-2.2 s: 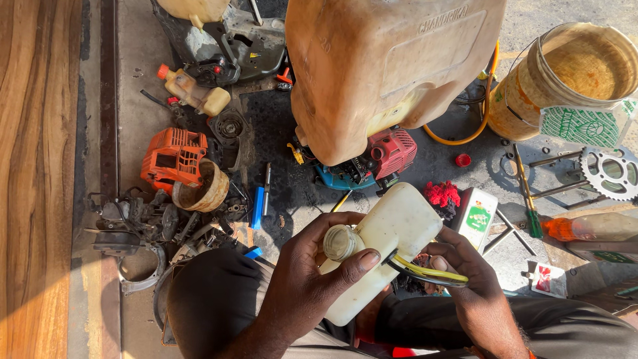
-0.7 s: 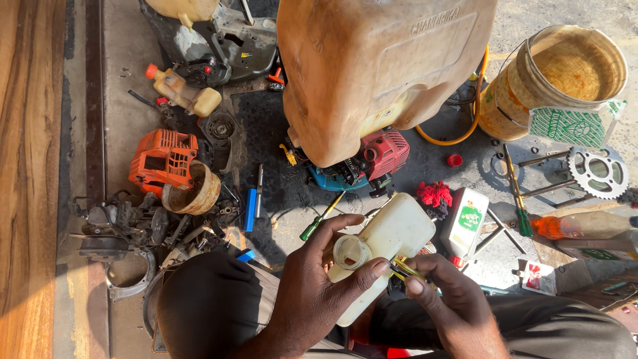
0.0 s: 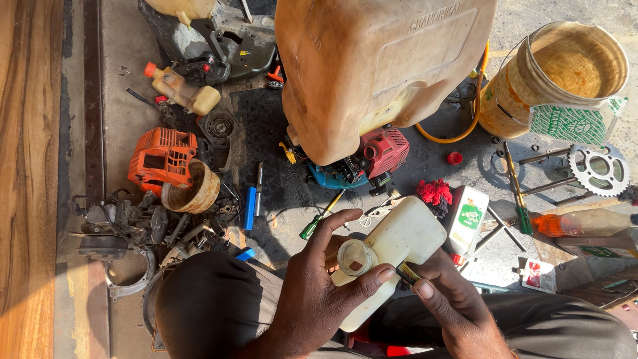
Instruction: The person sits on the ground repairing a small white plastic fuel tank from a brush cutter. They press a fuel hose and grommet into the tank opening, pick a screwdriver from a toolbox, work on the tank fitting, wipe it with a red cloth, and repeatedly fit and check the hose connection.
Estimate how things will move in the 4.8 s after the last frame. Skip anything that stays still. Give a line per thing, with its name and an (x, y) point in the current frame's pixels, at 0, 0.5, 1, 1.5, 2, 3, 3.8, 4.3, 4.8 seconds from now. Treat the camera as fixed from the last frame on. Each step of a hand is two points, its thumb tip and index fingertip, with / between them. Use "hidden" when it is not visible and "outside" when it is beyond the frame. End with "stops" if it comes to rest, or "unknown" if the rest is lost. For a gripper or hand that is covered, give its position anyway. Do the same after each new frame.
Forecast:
small white plastic fuel tank with hoses: (389, 259) (386, 258) (385, 258) (382, 257) (378, 257) (357, 227) (359, 236) stops
red and yellow cloth: (435, 191) (435, 191) (435, 191) (435, 191) (435, 191) (431, 186) (397, 306) (392, 321) (369, 314)
left hand: (387, 272)/(359, 213) (385, 266)/(355, 212) (383, 264)/(353, 208) (378, 258)/(345, 206) (374, 261)/(338, 199) (354, 219)/(321, 189) (354, 222)/(331, 200) (364, 226)/(343, 202) (369, 231)/(342, 198)
right hand: (423, 283)/(404, 267) (420, 278)/(405, 274) (420, 280)/(406, 277) (432, 271)/(419, 271) (427, 308)/(430, 284) (450, 186)/(447, 190) (399, 243)/(393, 223) (396, 259)/(390, 240) (393, 252)/(387, 236)

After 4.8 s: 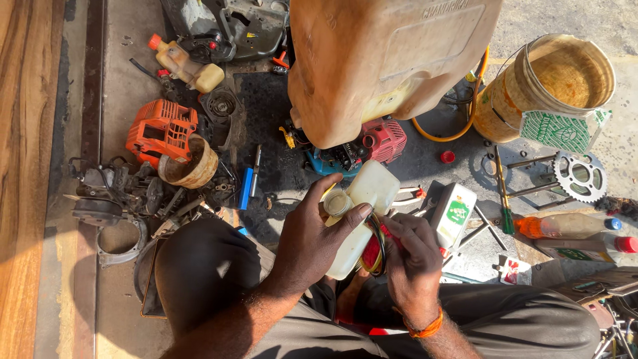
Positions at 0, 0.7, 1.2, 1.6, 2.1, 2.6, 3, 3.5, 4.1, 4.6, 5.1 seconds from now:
small white plastic fuel tank with hoses: (357, 217) (361, 224) (357, 221) (357, 219) (357, 227) (356, 228) (337, 219) (335, 212) (321, 206) (312, 199) (308, 195)
red and yellow cloth: (377, 247) (396, 249) (375, 261) (403, 282) (432, 229) (403, 196) (403, 196) (403, 196) (403, 196) (401, 210) (439, 181)
left hand: (366, 209)/(341, 179) (374, 220)/(339, 180) (372, 221)/(328, 168) (367, 221)/(325, 171) (367, 219)/(329, 172) (364, 219)/(329, 177) (343, 210)/(313, 171) (342, 205)/(306, 166) (329, 198)/(290, 160) (313, 187)/(277, 151) (308, 184)/(272, 150)
right hand: (385, 236)/(381, 220) (388, 235)/(391, 226) (382, 242)/(374, 227) (396, 244)/(380, 237) (424, 212)/(450, 207) (438, 210)/(450, 217) (517, 227)/(487, 234) (451, 238)/(454, 240) (358, 225)/(373, 198) (404, 227)/(405, 220) (448, 179)/(451, 174)

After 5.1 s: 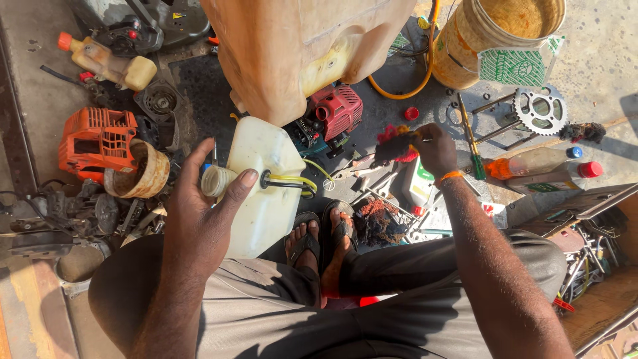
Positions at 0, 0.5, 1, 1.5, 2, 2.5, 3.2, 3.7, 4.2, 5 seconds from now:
small white plastic fuel tank with hoses: (259, 185) (269, 190) (276, 195) (291, 204) (313, 226) (315, 231) (301, 215) (310, 221) (326, 212) (427, 217)
red and yellow cloth: (399, 143) (389, 120) stops
left hand: (252, 175)/(211, 144) (265, 181)/(225, 148) (280, 186)/(238, 150) (299, 196)/(259, 157) (314, 220)/(279, 161) (310, 224)/(277, 164) (301, 209)/(264, 156) (322, 207)/(293, 156) (342, 199)/(313, 144) (360, 232)/(375, 188)
right hand: (414, 137)/(417, 131) (406, 184)/(410, 186) (336, 203)/(337, 190) (334, 211)/(326, 217) (368, 236)/(358, 239) (372, 248)/(366, 254) (360, 223)/(351, 228) (348, 224)/(332, 216) (381, 223)/(353, 198) (396, 199)/(374, 185)

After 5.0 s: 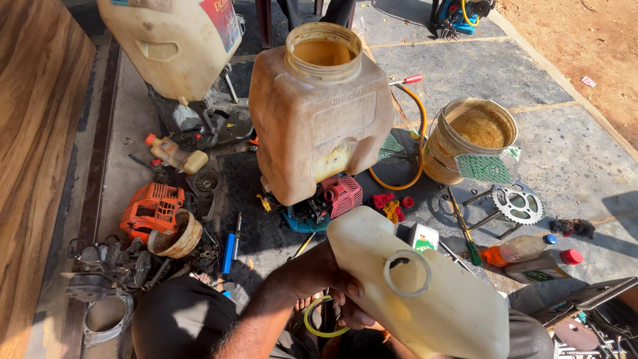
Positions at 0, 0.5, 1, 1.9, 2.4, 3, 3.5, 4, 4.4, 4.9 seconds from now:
small white plastic fuel tank with hoses: (417, 287) (403, 237) (416, 219) (375, 189) (352, 178) (350, 182) (353, 185) (347, 182) (347, 177) (352, 179)
bolt with red plastic head: (389, 238) (389, 238) (389, 238) (389, 238) (389, 238) (389, 238) (394, 238) (370, 181) (351, 175) (349, 176)
left hand: (352, 288)/(368, 255) (357, 249)/(366, 218) (368, 238)/(375, 216) (358, 217)/(349, 202) (345, 208)/(335, 197) (343, 208)/(334, 200) (345, 211)/(339, 207) (348, 211)/(343, 213) (350, 210)/(348, 213) (352, 208)/(347, 207)
right hand: (392, 272)/(374, 262) (465, 246)/(448, 230) (439, 241)/(451, 198) (395, 197)/(400, 160) (367, 178)/(379, 146) (389, 238)/(395, 234) (388, 242)/(398, 237) (373, 199)/(380, 190) (354, 189)/(358, 176) (352, 187)/(359, 185)

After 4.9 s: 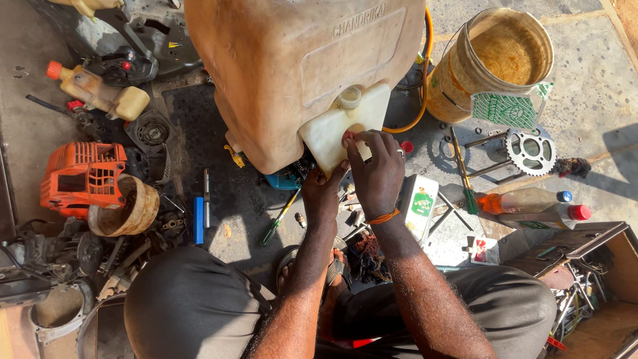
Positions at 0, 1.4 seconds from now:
small white plastic fuel tank with hoses: (344, 125) (364, 154)
right hand: (348, 142)/(356, 138) (370, 151)/(385, 126)

